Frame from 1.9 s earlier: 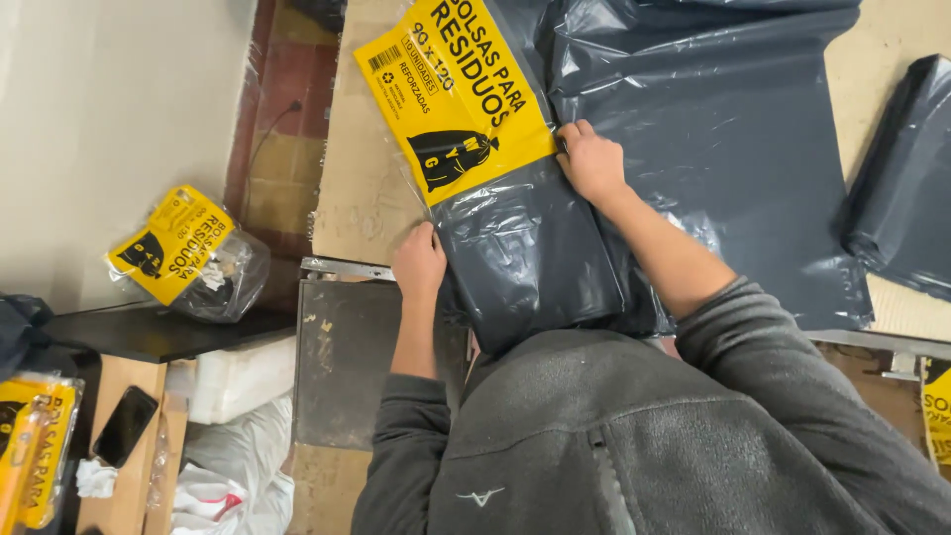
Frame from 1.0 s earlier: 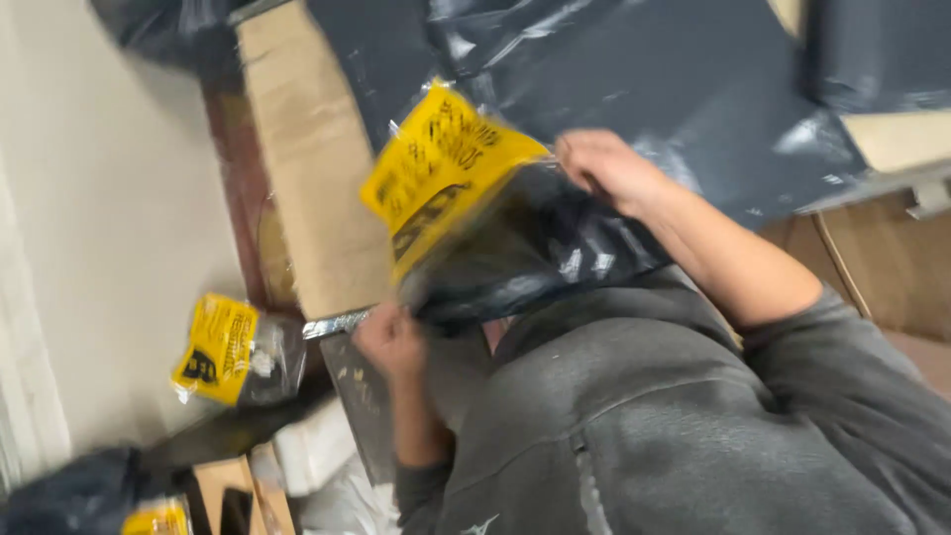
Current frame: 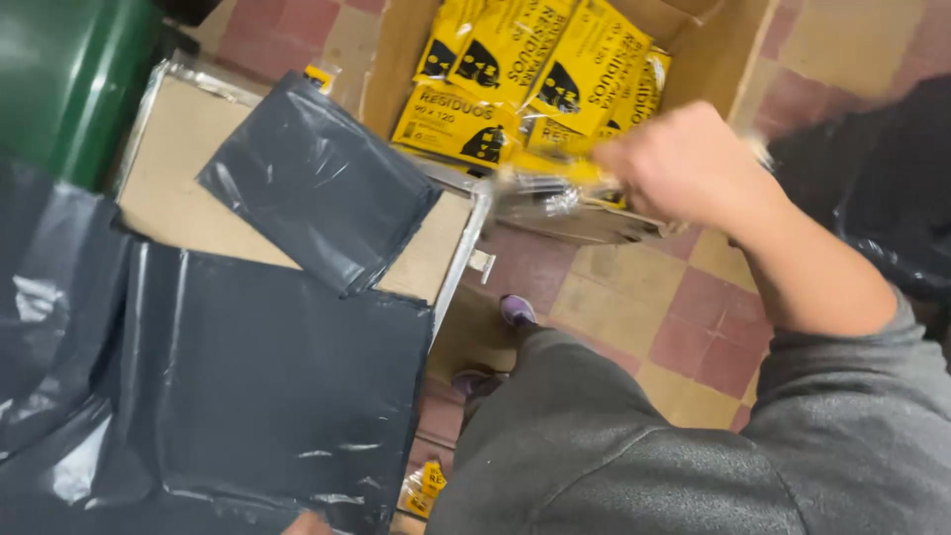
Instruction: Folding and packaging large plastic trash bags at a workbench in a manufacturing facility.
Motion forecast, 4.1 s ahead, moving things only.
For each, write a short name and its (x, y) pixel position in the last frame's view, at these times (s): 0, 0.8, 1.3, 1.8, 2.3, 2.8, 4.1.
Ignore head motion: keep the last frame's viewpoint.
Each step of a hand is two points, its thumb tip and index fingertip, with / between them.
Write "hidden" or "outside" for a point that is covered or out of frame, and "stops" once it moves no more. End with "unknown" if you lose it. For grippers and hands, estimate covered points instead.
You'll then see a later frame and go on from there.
large black trash bag stack: (193, 379) (209, 458) (189, 500) outside outside outside (257, 420)
left hand: (293, 511)/(308, 505) outside outside outside outside outside outside
right hand: (626, 177)/(621, 162) (330, 296)/(307, 267) (361, 279)/(365, 220) (348, 338)/(356, 292) (430, 402)/(395, 381) (215, 243)/(227, 252) (437, 250)/(448, 239)

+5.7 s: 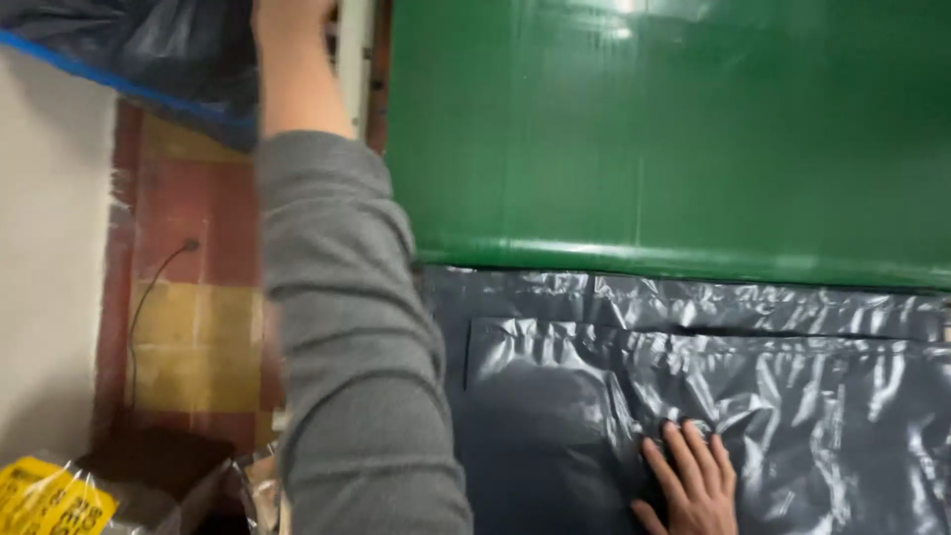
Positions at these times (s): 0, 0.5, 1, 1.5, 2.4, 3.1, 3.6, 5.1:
stack of empty yellow-printed packaging sleeves: hidden hidden hidden hidden (603, 407) (603, 407) outside outside
right hand: (631, 494)/(649, 439) (642, 507)/(660, 451) (648, 484)/(674, 468) outside outside outside outside (822, 492)/(805, 462)

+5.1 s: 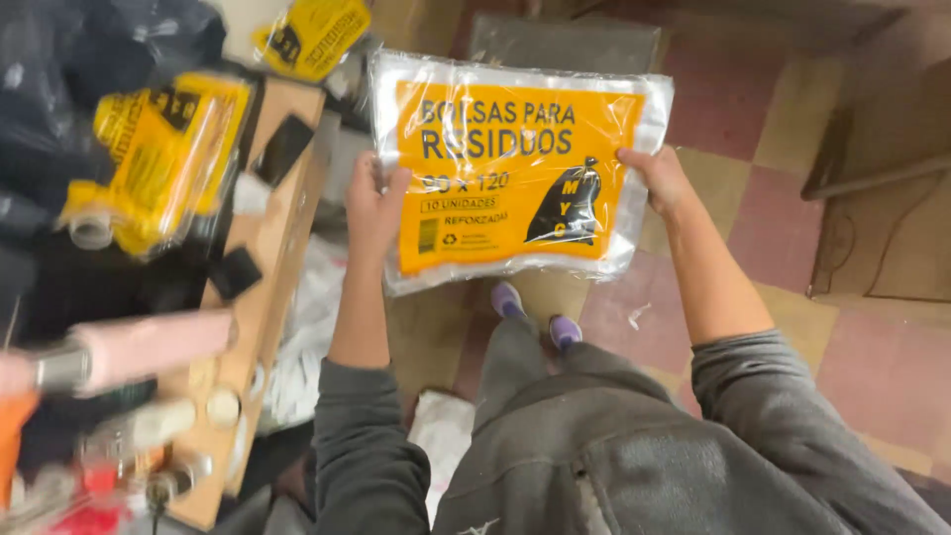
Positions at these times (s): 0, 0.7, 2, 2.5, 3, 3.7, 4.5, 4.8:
stack of empty yellow-printed packaging sleeves: (517, 171) (555, 136) (642, 200) hidden hidden hidden hidden hidden
left hand: (407, 172)/(394, 166) (481, 144)/(479, 144) (386, 227)/(387, 222) outside outside outside outside outside
right hand: (618, 156)/(614, 142) (646, 161)/(653, 163) (534, 120)/(538, 95) outside outside (491, 15)/outside (433, 62)/(443, 53) (447, 57)/(452, 51)

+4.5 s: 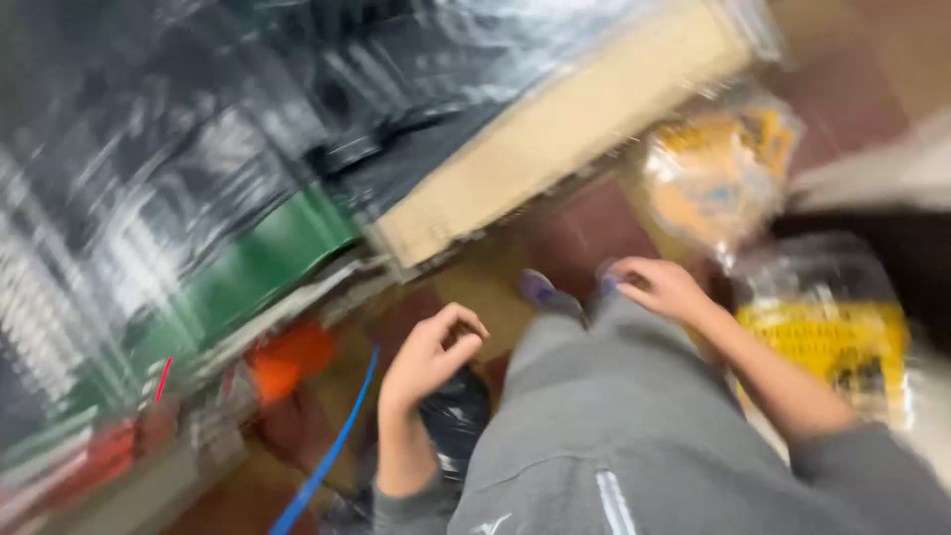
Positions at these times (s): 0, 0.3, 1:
left hand: (473, 332)/(475, 328) (547, 322)/(539, 317) (489, 298)/(470, 305)
right hand: (618, 286)/(613, 266) (612, 263)/(602, 249) (523, 273)/(509, 262)

